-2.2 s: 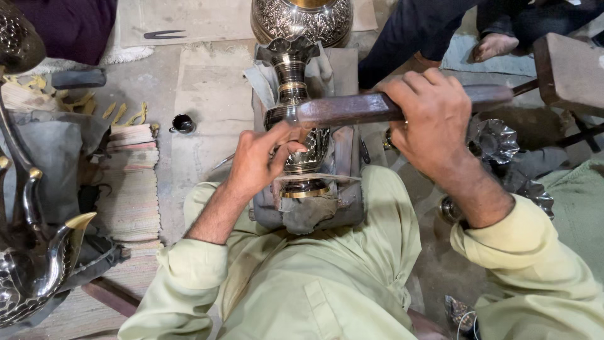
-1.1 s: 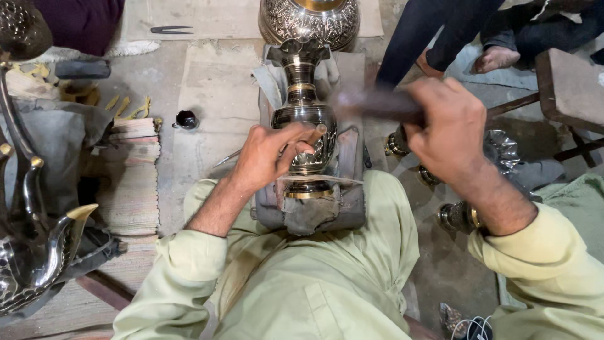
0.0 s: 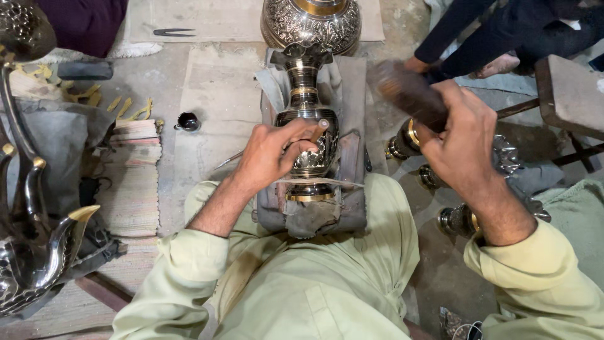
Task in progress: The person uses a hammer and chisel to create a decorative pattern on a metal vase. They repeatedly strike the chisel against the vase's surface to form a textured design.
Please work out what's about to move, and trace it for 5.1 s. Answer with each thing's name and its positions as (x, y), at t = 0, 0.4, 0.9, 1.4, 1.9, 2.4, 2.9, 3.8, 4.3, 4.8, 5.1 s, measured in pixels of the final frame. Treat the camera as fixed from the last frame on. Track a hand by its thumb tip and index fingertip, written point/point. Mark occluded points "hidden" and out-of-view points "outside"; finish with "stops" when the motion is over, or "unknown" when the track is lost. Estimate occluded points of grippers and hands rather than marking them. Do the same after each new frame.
dark wooden bar mallet: (429, 109) (420, 119) (396, 150) (383, 217) (379, 216) (376, 208) (381, 166) (374, 106) (391, 97) (392, 99) (394, 92)
small wooden-handled chisel: (316, 132) (314, 135) (295, 72) (263, 113) (236, 147) (257, 142) (286, 146) (288, 140) (291, 139) stops
left hand: (309, 144)/(316, 122) (312, 149)/(312, 130) (294, 86)/(300, 44) unknown
right hand: (420, 126)/(419, 95) (417, 128)/(409, 99) (379, 167)/(386, 152) (367, 211)/(368, 210) (363, 206)/(364, 206) (365, 204)/(362, 192) (371, 187)/(367, 173) (376, 109)/(371, 93) (393, 104)/(383, 86) (394, 106)/(387, 88) (388, 108)/(388, 84)

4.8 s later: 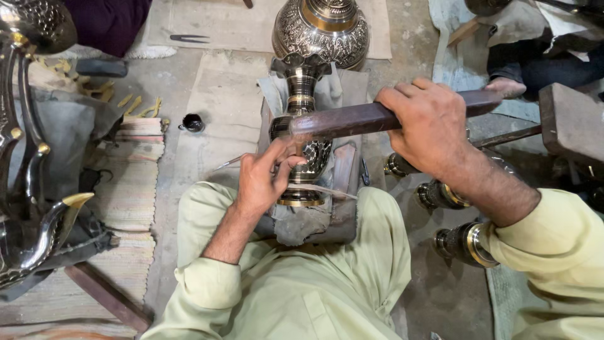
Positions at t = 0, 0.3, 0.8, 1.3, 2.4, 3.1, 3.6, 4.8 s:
dark wooden bar mallet: (393, 114) (394, 108) (400, 118) (398, 116) (398, 109) (395, 105) (396, 109) (411, 113)
left hand: (286, 160)/(292, 136) (284, 161)/(295, 138) (286, 159)/(297, 140) (283, 159)/(296, 139) (296, 156)/(299, 129) (295, 160)/(298, 140) (295, 162)/(297, 146) (292, 165)/(300, 145)
right hand: (394, 121)/(388, 104) (388, 121)/(390, 100) (401, 127)/(391, 107) (399, 128)/(393, 100) (397, 124)/(388, 98) (385, 111)/(389, 96) (393, 115)/(387, 102) (408, 125)/(397, 104)

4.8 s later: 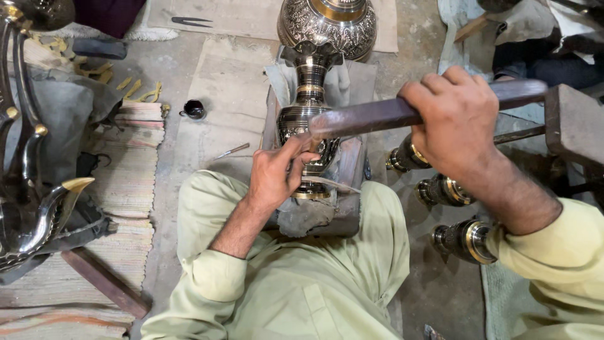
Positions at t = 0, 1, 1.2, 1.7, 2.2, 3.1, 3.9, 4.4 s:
dark wooden bar mallet: (425, 109) (437, 107) (414, 115) (413, 111) (414, 108) (430, 110) (422, 107) (438, 107)
small wooden-handled chisel: (305, 144) (295, 137) (310, 143) (313, 149) (312, 147) (310, 147) (310, 146) (301, 149)
left hand: (297, 156)/(307, 136) (308, 144)/(299, 125) (312, 154)/(309, 135) (316, 158)/(311, 149) (309, 156)/(307, 147) (309, 155)/(312, 142) (314, 153)/(310, 134) (313, 149)/(306, 135)

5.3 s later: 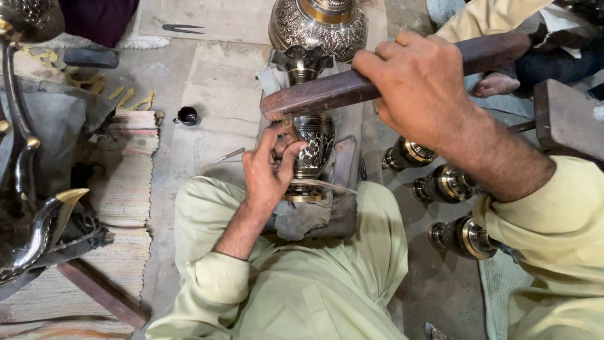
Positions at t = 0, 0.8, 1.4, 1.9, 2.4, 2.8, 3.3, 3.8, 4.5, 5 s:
dark wooden bar mallet: (394, 76) (403, 78) (390, 78) (405, 71) (404, 74) (413, 83) (396, 98) (399, 95) (413, 102) (417, 94)
small wooden-handled chisel: (283, 135) (290, 133) (295, 133) (292, 128) (296, 126) (275, 123) (309, 124) (312, 127) stops
left hand: (298, 143)/(286, 122) (301, 144)/(291, 126) (300, 145)/(292, 122) (297, 140)/(288, 119) (301, 143)/(292, 122) (290, 128)/(274, 113) (307, 138)/(305, 111) (307, 136)/(311, 110) (309, 137)/(312, 114) (302, 139)/(315, 112)
right hand: (384, 91)/(370, 67) (387, 91)/(379, 71) (383, 95)/(382, 69) (380, 102)/(384, 67) (384, 101)/(382, 70) (382, 106)/(392, 79) (391, 113)/(396, 93) (390, 114)/(398, 86) (409, 112)/(403, 90) (400, 107)/(419, 96)

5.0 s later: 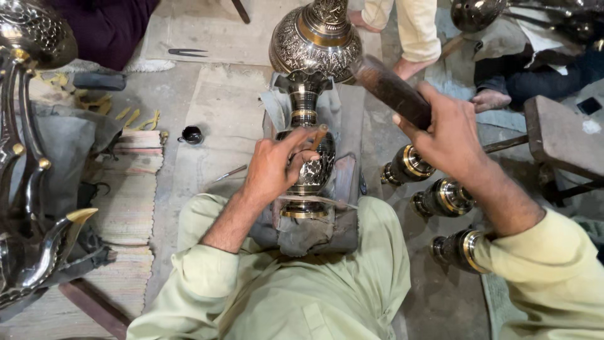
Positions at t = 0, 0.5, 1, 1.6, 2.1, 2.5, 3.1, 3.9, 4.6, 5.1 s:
dark wooden bar mallet: (415, 109) (419, 100) (406, 130) (420, 132) (415, 132) (424, 130) (416, 140) (418, 140) (413, 149) (413, 144)
small wooden-handled chisel: (316, 141) (312, 135) (300, 124) (331, 142) (331, 142) (332, 143) (334, 146) (333, 141) (340, 141) (338, 140)
left hand: (304, 153)/(317, 127) (306, 150)/(309, 126) (306, 141)/(298, 117) (327, 154)/(329, 133) (328, 154)/(328, 132) (327, 154)/(331, 134) (323, 156)/(332, 136) (328, 153)/(332, 131) (337, 154)/(338, 134) (335, 154)/(337, 132)
right hand: (399, 120)/(417, 111) (408, 112)/(419, 94) (397, 150)/(409, 138) (404, 141)/(419, 134) (404, 141)/(418, 130) (405, 144)/(413, 132) (404, 149)/(422, 138) (415, 151)/(414, 128) (406, 154)/(408, 135) (400, 145)/(413, 131)

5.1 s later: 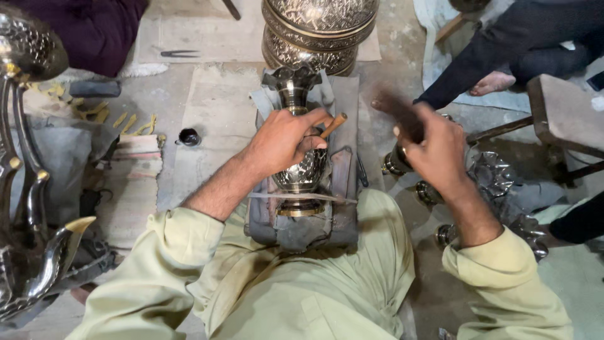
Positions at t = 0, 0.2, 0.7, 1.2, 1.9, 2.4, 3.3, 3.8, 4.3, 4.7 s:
dark wooden bar mallet: (411, 127) (432, 106) (408, 133) (413, 127) (410, 147) (401, 149) (427, 141) (402, 152) (414, 142) (398, 145)
small wooden-handled chisel: (329, 129) (329, 130) (331, 129) (329, 124) (337, 119) (342, 132) (339, 137) (337, 134) (344, 125) (343, 130)
left hand: (327, 144)/(328, 121) (328, 143)/(329, 121) (321, 141)/(330, 120) (324, 139)/(329, 112) (330, 138)/(333, 114) (334, 148)/(341, 125) (330, 150)/(342, 128) (331, 151)/(342, 129) (338, 141)/(343, 120) (338, 147)/(344, 124)
right hand: (397, 130)/(409, 114) (400, 120)/(414, 115) (406, 140)/(410, 128) (408, 139)/(416, 121) (386, 163)/(394, 156) (394, 160)/(405, 147) (399, 147)/(410, 144) (398, 162)/(405, 144) (389, 155)/(399, 149) (392, 158)/(400, 151)

